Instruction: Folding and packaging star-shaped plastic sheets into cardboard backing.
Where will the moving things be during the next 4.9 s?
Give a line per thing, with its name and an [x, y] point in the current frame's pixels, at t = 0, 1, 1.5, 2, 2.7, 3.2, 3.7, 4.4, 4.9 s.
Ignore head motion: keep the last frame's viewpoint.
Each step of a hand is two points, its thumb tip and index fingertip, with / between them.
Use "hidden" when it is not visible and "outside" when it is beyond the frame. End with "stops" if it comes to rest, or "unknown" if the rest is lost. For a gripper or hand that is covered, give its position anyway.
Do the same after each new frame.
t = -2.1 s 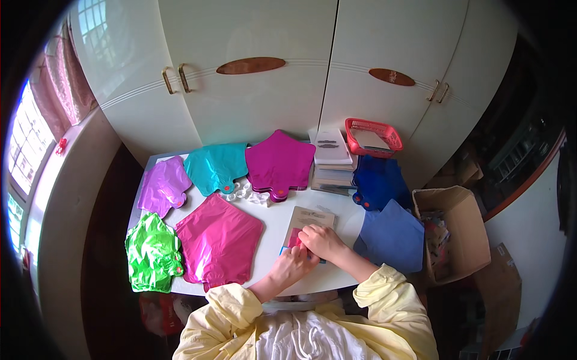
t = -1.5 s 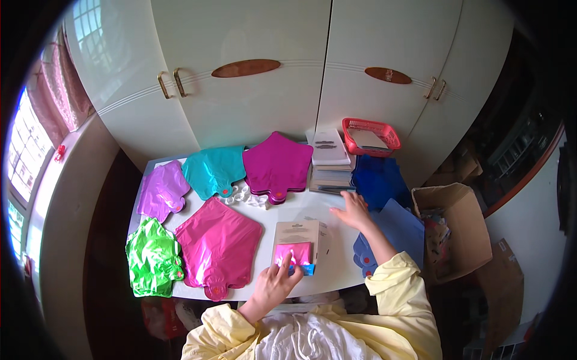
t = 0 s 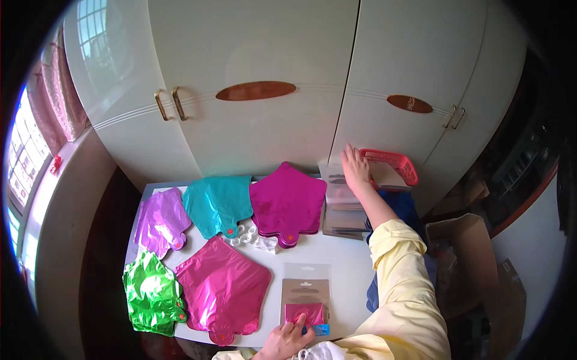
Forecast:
clear plastic packaging bag: [307, 290] [317, 297] [317, 297] [312, 300] [306, 303] [305, 303] [303, 307] [304, 307] [311, 307]
left hand: [301, 335]/[310, 328] [303, 333]/[315, 325] [294, 331]/[292, 320] [288, 329]/[291, 330] [294, 332]/[291, 324] [295, 333]/[291, 325] [292, 334]/[286, 325] [292, 332]/[294, 329] [282, 328]/[292, 328]
right hand: [345, 164]/[344, 151] [329, 327]/[320, 321] [333, 323]/[322, 320] [329, 328]/[320, 327] [324, 329]/[319, 330] [321, 325]/[315, 320] [325, 326]/[315, 323] [325, 326]/[321, 328] [329, 326]/[323, 324]

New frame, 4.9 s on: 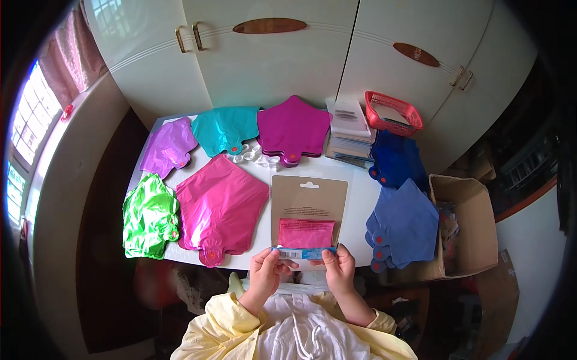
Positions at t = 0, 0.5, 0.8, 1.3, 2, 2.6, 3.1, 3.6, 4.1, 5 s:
brown cardboard backing card: [307, 217] [306, 218] [309, 218] [311, 220] [314, 214] [308, 218] [301, 217] [306, 223] [301, 242] [307, 253]
folded pink plastic star sheet: [306, 233] [304, 235] [307, 235] [307, 237] [309, 232] [305, 234] [300, 232] [301, 240] [294, 254] [299, 266]
clear plastic packaging bag: [307, 211] [307, 214] [309, 215] [311, 217] [314, 212] [308, 215] [301, 215] [307, 222] [302, 240] [308, 252]
left hand: [274, 249]/[286, 250] [275, 246]/[282, 249] [274, 245]/[282, 246] [272, 251]/[270, 246] [281, 253]/[283, 254] [280, 252]/[278, 255] [283, 253]/[282, 250] [289, 261]/[292, 259] [278, 270]/[276, 279] [279, 281]/[279, 281]
right hand: [325, 251]/[319, 250] [322, 252]/[319, 257] [324, 253]/[318, 254] [323, 255]/[318, 254] [324, 253]/[317, 252] [316, 256]/[314, 252] [317, 254]/[314, 251] [312, 259]/[312, 260] [340, 243]/[356, 227] [343, 235]/[344, 229]

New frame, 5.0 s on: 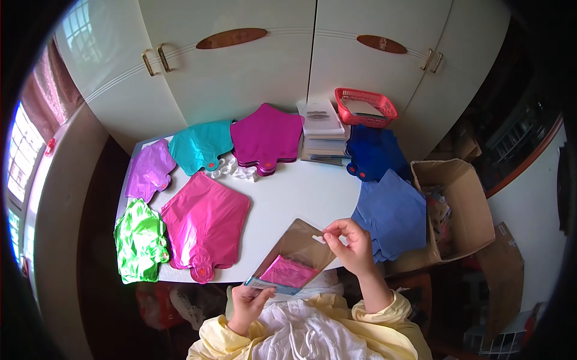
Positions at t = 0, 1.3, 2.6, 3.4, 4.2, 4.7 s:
brown cardboard backing card: [293, 258] [291, 287] [288, 279] [285, 284] [277, 273] [276, 259]
folded pink plastic star sheet: [288, 272] [276, 294] [276, 290] [269, 293] [267, 282] [267, 270]
clear plastic packaging bag: [294, 256] [293, 287] [289, 279] [286, 284] [278, 273] [276, 259]
left hand: [272, 289]/[272, 288] [259, 299]/[259, 297] [254, 294]/[259, 288] [248, 297]/[251, 294] [248, 292]/[250, 288] [250, 282]/[251, 277]
right hand: [325, 236]/[326, 230] [327, 288]/[325, 286] [323, 275]/[320, 276] [326, 281]/[307, 283] [317, 257]/[306, 259] [307, 247]/[302, 242]

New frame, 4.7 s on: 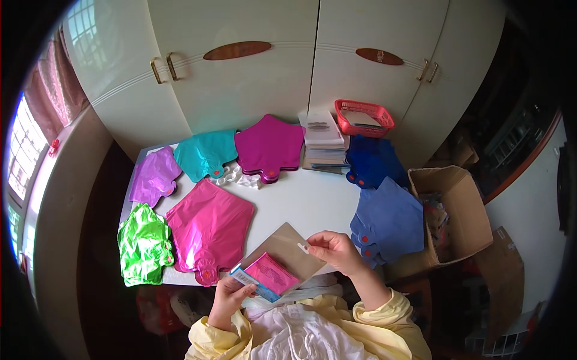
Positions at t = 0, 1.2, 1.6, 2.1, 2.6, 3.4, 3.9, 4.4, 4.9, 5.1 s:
brown cardboard backing card: [279, 263] [291, 229] [286, 235] [290, 229] [289, 223] stops
folded pink plastic star sheet: [270, 273] [290, 237] [286, 240] [290, 235] [290, 229] [288, 227] stops
clear plastic packaging bag: [279, 263] [291, 229] [286, 235] [290, 229] [289, 223] stops
left hand: [254, 285]/[254, 281] [258, 265]/[244, 240] [279, 201]/[280, 198] [277, 200]/[277, 197] [274, 261]/[277, 251] [273, 258]/[279, 245] [283, 257]/[289, 243] [282, 255]/[290, 241] [281, 252]/[284, 242] [281, 251]/[284, 242]
right hand: [309, 250]/[304, 245] [305, 206]/[304, 209] [295, 206]/[294, 207] [298, 198]/[299, 198] [300, 247]/[299, 233] [305, 251]/[301, 235] [307, 243]/[302, 235] [320, 158]/[321, 157] [321, 158]/[319, 156] [310, 160]/[309, 154]

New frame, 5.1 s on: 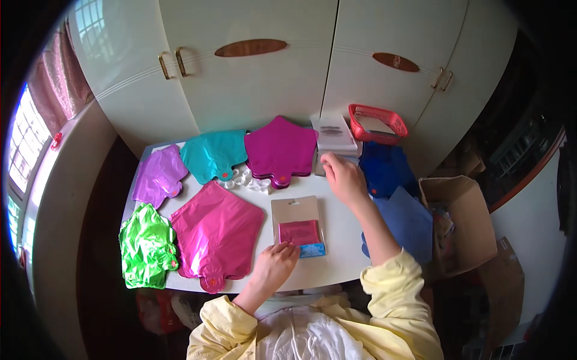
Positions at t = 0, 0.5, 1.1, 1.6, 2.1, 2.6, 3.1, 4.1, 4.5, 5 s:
brown cardboard backing card: [298, 227] [298, 227] [298, 227] [298, 227] [298, 227] [298, 227] [298, 227] [299, 229] [300, 232] [299, 248]
folded pink plastic star sheet: [298, 232] [298, 232] [298, 232] [298, 232] [298, 232] [298, 232] [298, 232] [300, 234] [301, 237] [299, 254]
clear plastic packaging bag: [298, 227] [298, 227] [298, 227] [298, 227] [298, 227] [298, 227] [298, 227] [299, 229] [300, 232] [299, 248]
thin clear straw: [316, 162] [308, 273] [320, 250] [324, 247] [325, 241] [322, 237] [322, 235] [318, 229] [318, 232] [320, 247]
left hand: [291, 259]/[295, 250] [291, 258]/[294, 252] [296, 257]/[294, 252] [295, 258]/[294, 252] [295, 259]/[294, 254] [295, 259]/[295, 255] [291, 266]/[295, 255] [324, 266]/[321, 265] [305, 275]/[303, 273] [275, 300]/[275, 288]
right hand: [327, 166]/[327, 160] [316, 293]/[307, 287] [320, 284]/[317, 271] [319, 273]/[317, 258] [322, 256]/[319, 243] [317, 240]/[317, 228] [319, 238]/[317, 223] [320, 244]/[316, 225] [322, 247]/[317, 228] [321, 264]/[316, 244]

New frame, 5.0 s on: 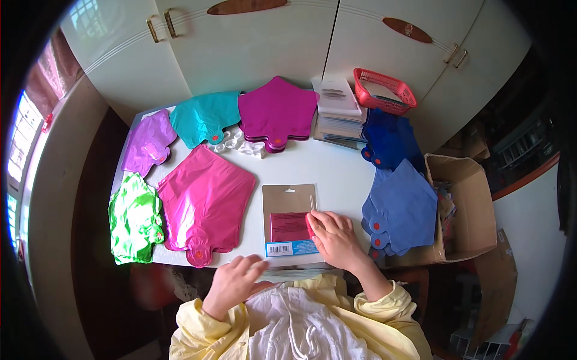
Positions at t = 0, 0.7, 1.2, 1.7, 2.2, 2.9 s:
folded pink plastic star sheet: [291, 226] [292, 226] [294, 228] [293, 228] [295, 227] [296, 236]
thin clear straw: [315, 219] [314, 218] [316, 220] [314, 220] [322, 214] [326, 221]
left hand: [265, 276]/[264, 263] [261, 267]/[270, 263] [268, 254]/[267, 254] [269, 246]/[256, 241] [281, 249]/[269, 243] [279, 255]/[277, 250]
right hand: [315, 238]/[311, 215] [320, 250]/[313, 234] [318, 251]/[321, 247] [316, 249]/[320, 234] [312, 251]/[322, 226] [324, 246]/[317, 250]

